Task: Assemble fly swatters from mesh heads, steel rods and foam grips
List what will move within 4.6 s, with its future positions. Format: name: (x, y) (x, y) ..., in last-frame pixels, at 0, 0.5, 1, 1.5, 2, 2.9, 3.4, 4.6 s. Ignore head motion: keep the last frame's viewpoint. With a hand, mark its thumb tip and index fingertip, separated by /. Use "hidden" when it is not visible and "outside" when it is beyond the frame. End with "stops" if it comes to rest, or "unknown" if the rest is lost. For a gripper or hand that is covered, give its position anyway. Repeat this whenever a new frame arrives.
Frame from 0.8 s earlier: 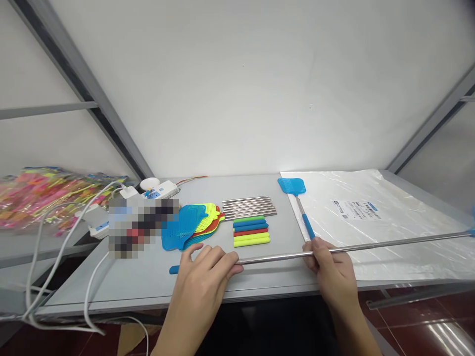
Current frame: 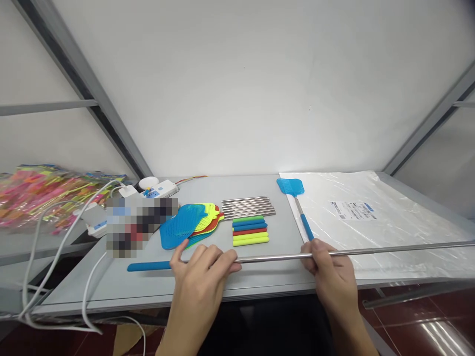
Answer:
blue telescopic fly swatter: (349, 252) (342, 255) (355, 253) (352, 244) (344, 236) (295, 248) (265, 198) (312, 202)
left hand: (229, 259)/(235, 262) (207, 261)/(210, 264) (186, 266)/(176, 266) (204, 264)/(198, 270) (239, 274)/(232, 283) (236, 270)/(232, 288) (246, 259)/(257, 257) (217, 232)/(219, 232)
right hand: (316, 238)/(317, 269) (347, 237)/(349, 270) (403, 234)/(402, 259) (337, 234)/(315, 245) (312, 231)/(287, 221) (293, 241)/(275, 238) (252, 247)/(239, 243) (313, 216)/(311, 207)

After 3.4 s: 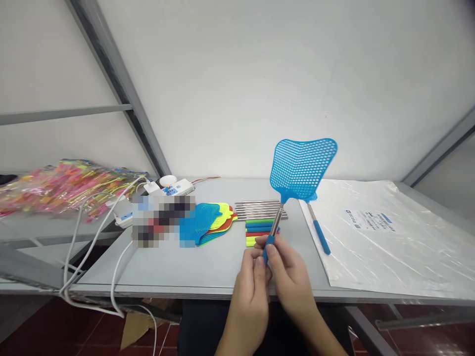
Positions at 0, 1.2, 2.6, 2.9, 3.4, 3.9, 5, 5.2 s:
blue telescopic fly swatter: (285, 200) (326, 208) (323, 214) stops
yellow foam grip: (260, 244) (260, 244) (265, 255) (247, 256) (249, 261) (252, 257) (255, 251) (248, 256)
telescopic steel rod: (258, 202) (258, 202) (257, 199) (264, 161) (270, 206) (268, 205) (267, 206) (259, 215)
left hand: (262, 257)/(272, 257) (233, 230)/(234, 230) (251, 260)/(251, 256) (246, 251)/(245, 251) (262, 254)/(257, 254) (260, 254)/(261, 252) (253, 252)/(260, 241) (238, 260)/(233, 241)
right hand: (268, 247)/(256, 242) (327, 222)/(325, 213) (255, 199)/(256, 200) (267, 172)/(266, 166) (264, 208)/(270, 208) (261, 210)/(261, 214) (251, 215)/(248, 224) (249, 215)/(245, 224)

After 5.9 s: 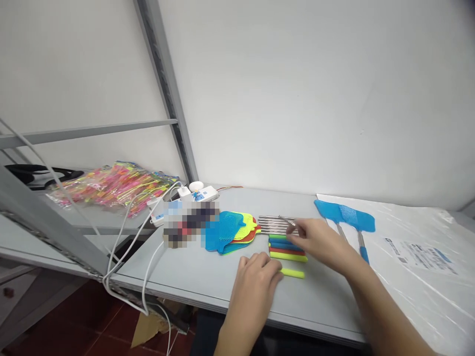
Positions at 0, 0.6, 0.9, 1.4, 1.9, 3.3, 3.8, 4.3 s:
telescopic steel rod: (293, 225) (294, 232) (291, 238) (291, 235) (293, 230) (242, 257) (213, 252) hidden
blue foam grip: (286, 245) (285, 243) (273, 247) (247, 280) (253, 281) (206, 299) (168, 302) hidden
left hand: (280, 272)/(283, 275) (280, 265)/(284, 268) (284, 264)/(282, 253) (264, 264)/(266, 280) (271, 268)/(270, 284) (241, 282)/(250, 297) (202, 279)/(212, 272) unknown
right hand: (293, 233)/(292, 238) (292, 240)/(296, 243) (281, 250)/(284, 254) (271, 241)/(264, 240) (284, 210)/(276, 238) (232, 220)/(233, 264) (248, 220)/(228, 226) (226, 252)/(216, 243)

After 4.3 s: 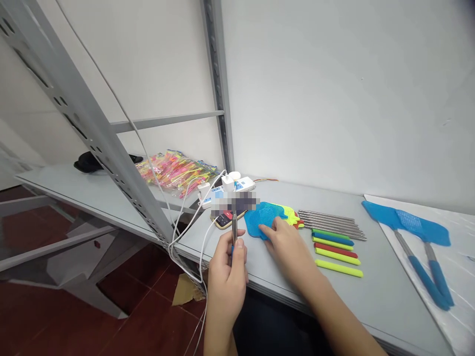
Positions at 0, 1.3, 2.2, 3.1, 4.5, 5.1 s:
telescopic steel rod: hidden (363, 285) (361, 277) (359, 280) (393, 288) outside
blue foam grip: hidden (337, 301) (336, 293) (341, 298) (362, 310) (398, 323)
blue mesh swatter head: (263, 220) (426, 240) (434, 238) (415, 239) (464, 254) outside
right hand: (269, 238)/(260, 228) (408, 263)/(408, 276) (421, 258)/(423, 279) (403, 262)/(409, 285) (417, 257)/(414, 268) outside

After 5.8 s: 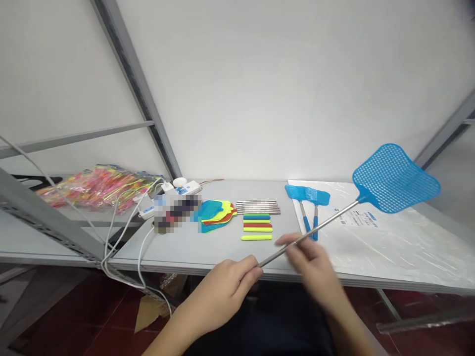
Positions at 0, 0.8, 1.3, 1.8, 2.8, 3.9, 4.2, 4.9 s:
telescopic steel rod: (308, 234) (336, 222) (342, 230) (352, 252) (338, 258) (312, 272) (303, 270) (276, 282)
blue foam grip: (241, 276) (203, 280) (180, 269) (189, 288) (192, 295) (197, 288) (190, 288) (242, 315)
blue mesh swatter head: (395, 179) (469, 162) outside hidden hidden (451, 274) (438, 277) (323, 249)
left hand: (258, 268)/(252, 288) (237, 267)/(228, 278) (219, 262)/(207, 273) (229, 285)/(214, 293) (216, 291)/(201, 284) (203, 291)/(208, 283) (202, 292)/(207, 283) (249, 316)/(255, 298)
right hand: (291, 242)/(283, 243) (374, 198)/(363, 206) (392, 209)/(375, 213) (349, 245)/(331, 250) (345, 244)/(337, 259) (427, 251)/(401, 243) (391, 248)/(367, 234) (258, 290)/(247, 269)

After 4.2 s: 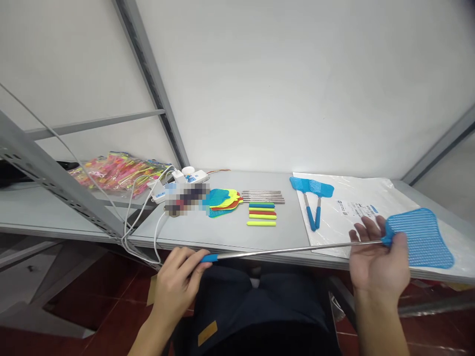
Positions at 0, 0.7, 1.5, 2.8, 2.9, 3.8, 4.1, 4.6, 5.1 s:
telescopic steel rod: (304, 248) (279, 256) (262, 226) (295, 196) (295, 196) (287, 194) hidden hidden hidden
blue foam grip: (202, 259) (249, 282) (276, 256) (306, 211) (306, 211) hidden hidden hidden hidden
blue mesh swatter head: (419, 237) (326, 219) (239, 192) (283, 179) (283, 180) (275, 178) stops
left hand: (213, 264)/(217, 257) (254, 284)/(260, 271) (268, 217)/(273, 217) (223, 216)/(227, 222) (223, 216)/(227, 222) (243, 220)/(244, 221) (249, 229)/(249, 224) stops
right hand: (387, 232)/(366, 220) (264, 262)/(253, 246) (275, 256)/(271, 229) (304, 209)/(303, 207) (304, 210)/(304, 208) (274, 204)/(272, 204) (260, 191)/(258, 194) stops

